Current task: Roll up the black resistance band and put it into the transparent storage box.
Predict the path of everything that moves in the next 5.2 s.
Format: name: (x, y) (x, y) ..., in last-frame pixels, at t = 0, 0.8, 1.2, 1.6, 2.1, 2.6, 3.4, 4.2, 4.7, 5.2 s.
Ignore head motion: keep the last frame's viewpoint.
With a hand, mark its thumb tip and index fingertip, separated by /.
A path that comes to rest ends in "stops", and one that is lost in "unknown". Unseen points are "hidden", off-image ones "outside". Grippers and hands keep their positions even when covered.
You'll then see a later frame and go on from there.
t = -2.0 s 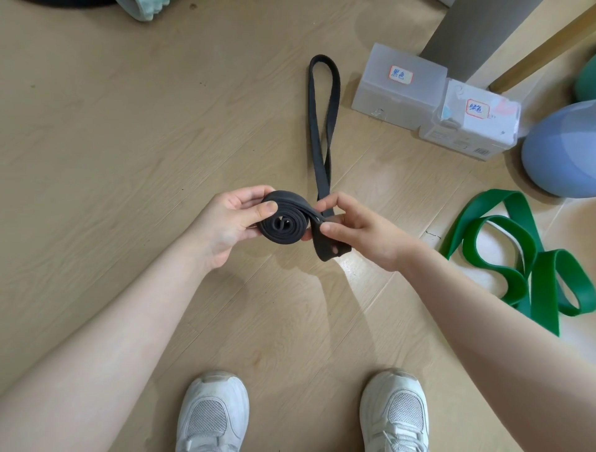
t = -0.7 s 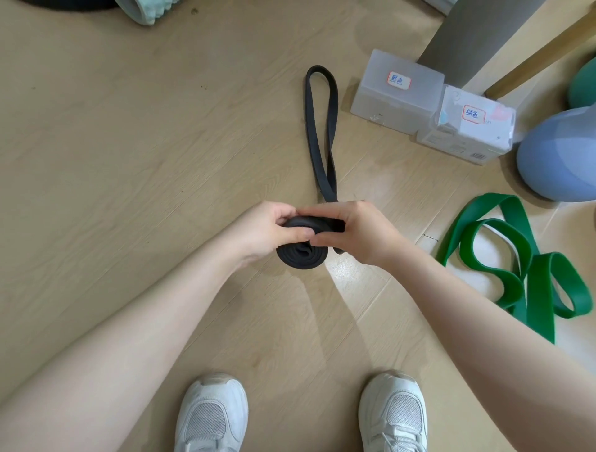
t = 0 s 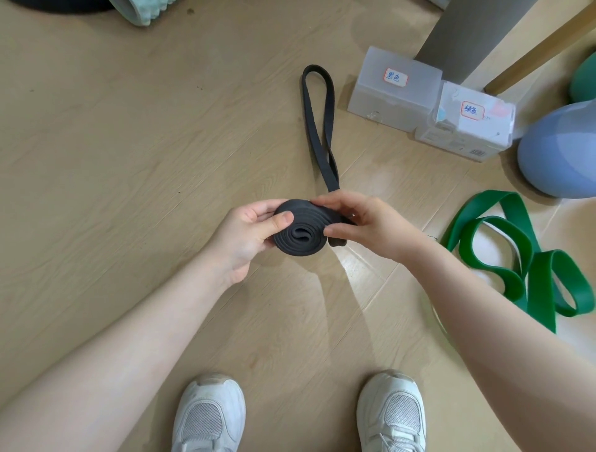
black resistance band: (302, 228) (293, 261) (278, 234) (405, 149) (435, 101) (290, 209) (303, 185) (308, 241) (298, 216) (291, 216)
left hand: (292, 213)/(299, 201) (297, 256)/(307, 242) (272, 227)/(278, 208) (392, 125)/(405, 106) (425, 66)/(446, 46) (284, 198)/(296, 190) (287, 168)/(292, 150) (312, 230)/(318, 210) (289, 200)/(296, 189) (287, 201)/(292, 184)
right hand: (323, 229)/(312, 202) (302, 261)/(309, 221) (322, 240)/(322, 224) (502, 142)/(516, 135) (539, 114)/(546, 80) (307, 194)/(299, 175) (326, 172)/(320, 150) (317, 225)/(308, 206) (328, 204)/(335, 192) (325, 220)/(336, 213)

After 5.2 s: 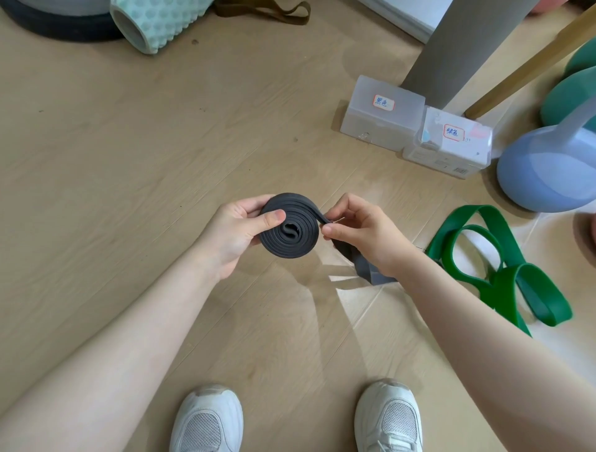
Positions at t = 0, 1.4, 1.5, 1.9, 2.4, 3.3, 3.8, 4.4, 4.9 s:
black resistance band: (291, 226) (304, 262) (308, 267) (293, 246) (270, 245) (245, 255) (248, 242) (263, 236) (273, 247)
left hand: (288, 213)/(292, 197) (314, 252)/(315, 237) (316, 257)/(318, 241) (295, 237)/(300, 221) (271, 235)/(275, 223) (248, 247)/(252, 234) (246, 230)/(246, 213) (249, 226)/(254, 204) (275, 233)/(281, 218)
right hand: (322, 230)/(332, 224) (311, 251)/(319, 238) (315, 255)/(322, 239) (330, 254)/(332, 234) (316, 242)/(314, 230) (260, 256)/(253, 227) (265, 231)/(268, 217) (277, 223)/(270, 211) (288, 233)/(290, 217)

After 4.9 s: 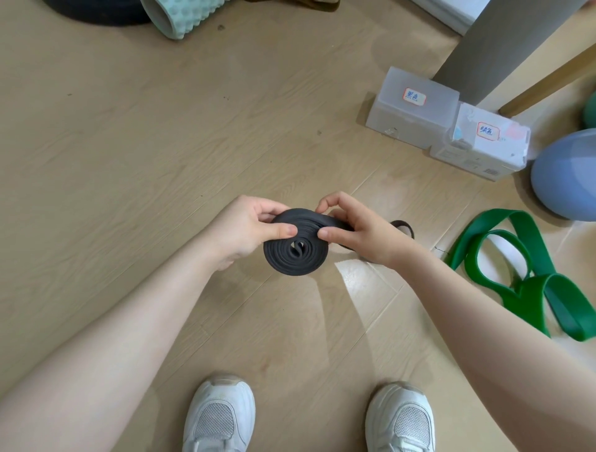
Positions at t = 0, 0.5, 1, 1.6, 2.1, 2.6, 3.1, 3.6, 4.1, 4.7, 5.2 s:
black resistance band: (296, 244) (302, 235) (311, 267) (301, 256) (298, 276) (282, 265) (267, 250) (268, 260) (288, 264) (296, 237) (312, 258)
left hand: (298, 230)/(306, 214) (288, 223)/(293, 208) (312, 248)/(315, 240) (300, 239)/(304, 229) (313, 261)/(311, 247) (290, 248)/(286, 233) (269, 232)/(265, 223) (273, 243)/(270, 233) (297, 251)/(295, 239) (296, 219)/(289, 205) (304, 249)/(290, 237)
right hand: (312, 230)/(315, 214) (314, 227)/(309, 202) (317, 251)/(321, 211) (319, 251)/(319, 244) (313, 265)/(317, 250) (362, 234)/(358, 215) (395, 225)/(395, 226) (418, 235)/(413, 234) (316, 234)/(310, 224) (320, 232)/(322, 217) (321, 237)/(316, 227)

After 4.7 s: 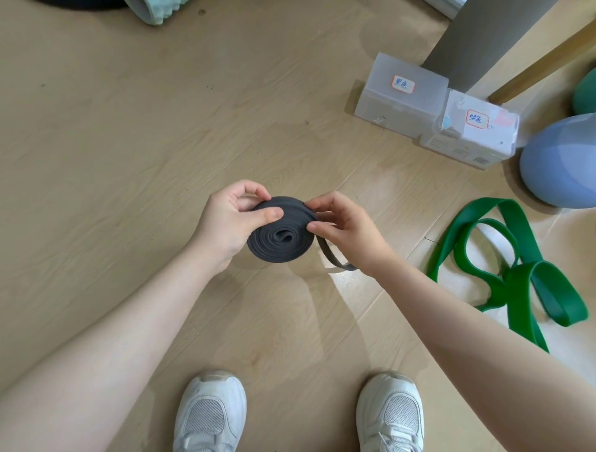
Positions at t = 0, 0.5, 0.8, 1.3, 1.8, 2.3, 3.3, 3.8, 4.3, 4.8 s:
black resistance band: (281, 231) (298, 252) (297, 258) (302, 243) (316, 255) (315, 247) (323, 232) (329, 235) (328, 246) (322, 253)
left hand: (281, 212)/(273, 198) (290, 243)/(275, 231) (304, 248)/(296, 229) (289, 227)/(278, 218) (308, 244)/(312, 230) (304, 235)/(304, 223) (322, 221)/(333, 208) (325, 221)/(332, 202) (316, 236)/(321, 220) (329, 240)/(331, 227)
right hand: (306, 225)/(308, 210) (307, 230)/(301, 220) (303, 241)/(309, 223) (324, 230)/(326, 217) (317, 232)/(323, 211) (330, 230)/(331, 221) (342, 226)/(344, 209) (348, 217)/(355, 212) (342, 225)/(345, 218) (345, 248)/(338, 222)

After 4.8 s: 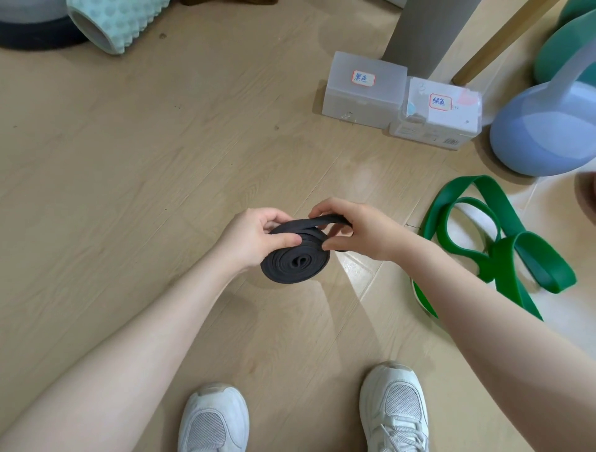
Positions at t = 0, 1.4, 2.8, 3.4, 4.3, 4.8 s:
black resistance band: (297, 253) (346, 240) (350, 115) (316, 96) (308, 108) (315, 102)
transparent storage box with hinged lid: (364, 89) (364, 89) (364, 89) (364, 89) (350, 90) (331, 104)
left hand: (303, 239)/(302, 226) (338, 230)/(340, 214) (351, 102)/(364, 78) (320, 87)/(328, 68) (309, 97)/(314, 78) (317, 86)/(321, 69)
right hand: (320, 244)/(309, 219) (354, 206)/(358, 199) (358, 100)/(359, 76) (368, 100)/(377, 79) (361, 87)/(359, 92) (343, 88)/(354, 91)

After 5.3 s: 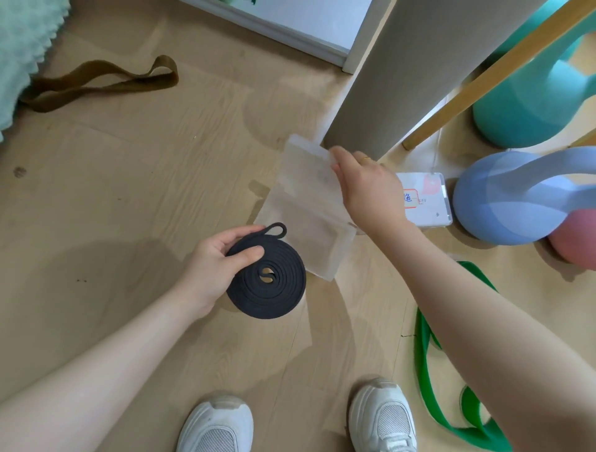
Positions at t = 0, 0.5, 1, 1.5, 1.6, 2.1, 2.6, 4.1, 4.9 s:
black resistance band: (266, 275) (273, 268) (287, 264) (285, 267) (283, 271) (282, 272) (285, 268) (294, 257) (291, 249)
transparent storage box with hinged lid: (303, 233) (295, 243) (299, 251) (299, 251) (296, 256) (296, 258) (297, 257) (300, 249) (292, 242)
left hand: (260, 250)/(265, 229) (270, 244)/(271, 226) (282, 237)/(284, 220) (281, 253)/(287, 226) (278, 261)/(280, 231) (268, 300)/(278, 254) (271, 283)/(273, 247) (290, 261)/(280, 254) (260, 294)/(271, 268)
right hand: (341, 162)/(341, 160) (319, 205)/(313, 175) (287, 312)/(293, 222) (285, 303)/(293, 231) (283, 308)/(291, 237) (275, 304)/(290, 252) (280, 292)/(291, 250) (299, 277)/(301, 273) (325, 260)/(322, 239)

